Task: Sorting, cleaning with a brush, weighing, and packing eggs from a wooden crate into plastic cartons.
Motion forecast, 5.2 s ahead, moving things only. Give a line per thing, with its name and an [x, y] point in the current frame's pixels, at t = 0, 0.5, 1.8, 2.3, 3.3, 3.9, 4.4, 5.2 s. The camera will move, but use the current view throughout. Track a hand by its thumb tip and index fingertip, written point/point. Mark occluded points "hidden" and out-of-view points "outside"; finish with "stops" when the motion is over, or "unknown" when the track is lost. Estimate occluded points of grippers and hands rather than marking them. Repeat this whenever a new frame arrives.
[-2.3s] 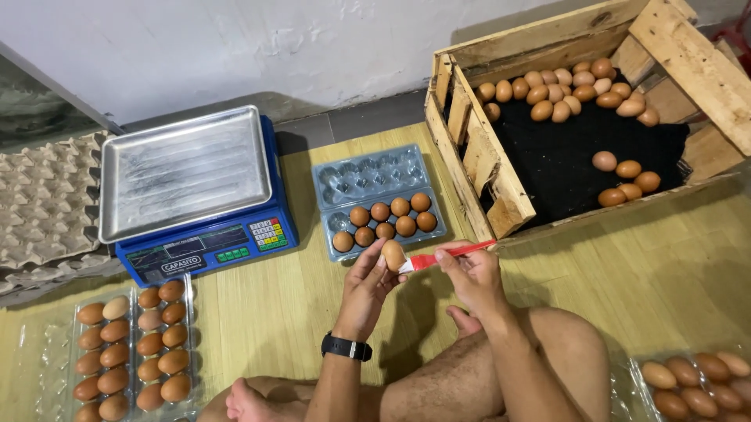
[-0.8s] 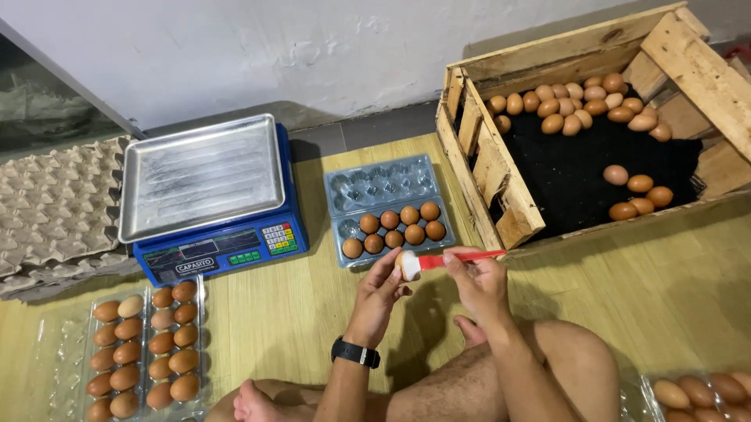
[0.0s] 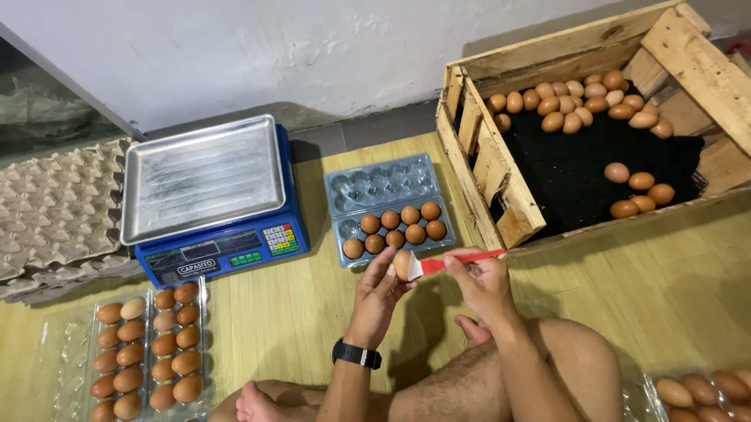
right hand: [445, 260]/[444, 255] [449, 255]/[448, 250] [452, 256]/[448, 254] [452, 254]/[448, 252] [456, 256]/[453, 252] [460, 256]/[458, 252] [451, 265]/[448, 262] [452, 257]/[449, 255]

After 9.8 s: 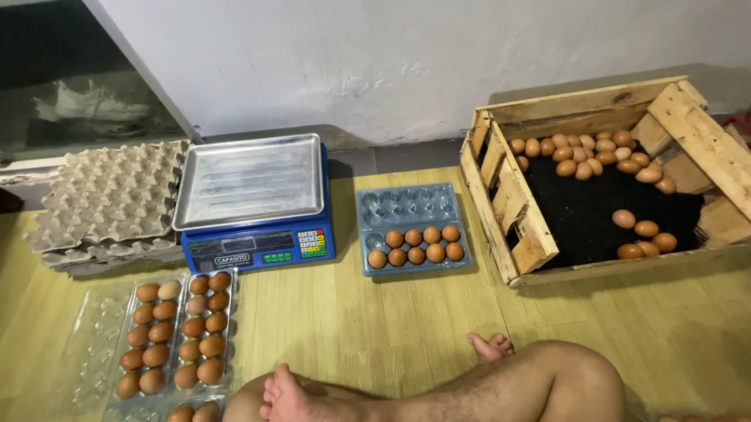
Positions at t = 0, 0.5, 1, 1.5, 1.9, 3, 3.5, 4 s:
brown egg: hidden hidden hidden hidden [416, 291] [431, 278] stops
red brush with white bristles: hidden hidden outside [485, 311] [475, 264] [469, 261] [467, 274] [475, 260]
right hand: [283, 360]/[271, 384] [289, 358]/[272, 380] outside [485, 289]/[464, 291] [481, 250]/[468, 250] [465, 261]/[467, 261] [461, 269]/[465, 268] [469, 258]/[471, 258]

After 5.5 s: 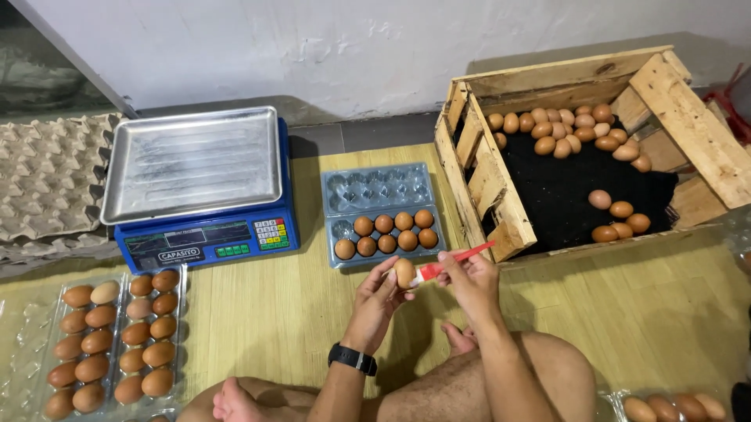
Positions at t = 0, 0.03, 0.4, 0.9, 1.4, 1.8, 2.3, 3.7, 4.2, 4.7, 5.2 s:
brown egg: [404, 272] [401, 271] [404, 273] [404, 272] [407, 277] [407, 274] [407, 273] [342, 224] stops
red brush with white bristles: [449, 263] [447, 266] [453, 264] [448, 266] [450, 258] [463, 253] [461, 256] [476, 247] [495, 251] [454, 236] [453, 241]
left hand: [394, 273]/[399, 257] [391, 272]/[397, 257] [393, 272]/[397, 256] [395, 272]/[399, 258] [402, 276]/[403, 261] [407, 279]/[401, 259] [406, 279]/[401, 259] [354, 228]/[334, 219] [342, 239]/[327, 233] [330, 255]/[321, 251] [332, 254]/[329, 258]
right hand: [442, 260]/[443, 257] [440, 264]/[440, 261] [445, 255]/[448, 257] [443, 257]/[446, 258] [445, 252]/[446, 253] [459, 245]/[459, 247] [458, 247]/[459, 249] [476, 238]/[474, 240] [499, 234]/[477, 239] [441, 240]/[444, 235] [438, 247]/[443, 242]

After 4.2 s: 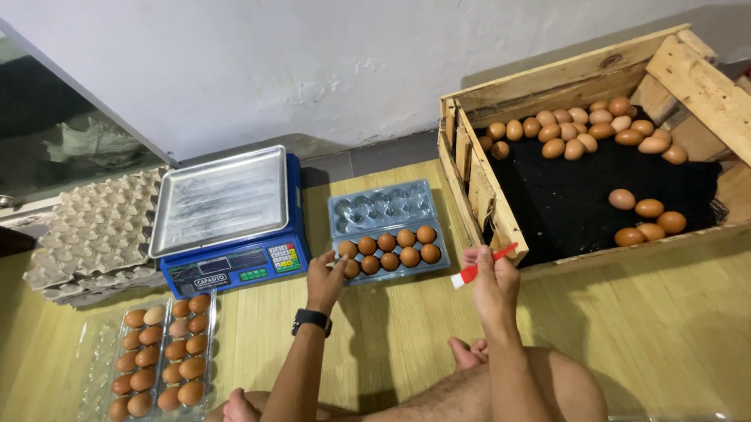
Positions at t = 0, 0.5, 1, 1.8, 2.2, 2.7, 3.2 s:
brown egg: [347, 249] [347, 249] [347, 249] [349, 258] [348, 270] stops
red brush with white bristles: [483, 265] [455, 251] [459, 256] [464, 251] [463, 265] [467, 261] [463, 258]
clear plastic egg carton with eggs: [386, 232] [386, 234] [387, 231] [388, 241] [390, 256] stops
left hand: [347, 260]/[336, 254] [339, 276]/[333, 271] [342, 274]/[342, 278] [343, 286]/[347, 291] [343, 298]/[346, 302] [340, 285]/[342, 293] [334, 263]/[333, 277]
right hand: [485, 247]/[465, 253] [443, 256]/[446, 250] [444, 263]/[449, 258] [449, 261]/[454, 256] [442, 279]/[450, 274] [449, 268]/[452, 266] [448, 261]/[445, 260]

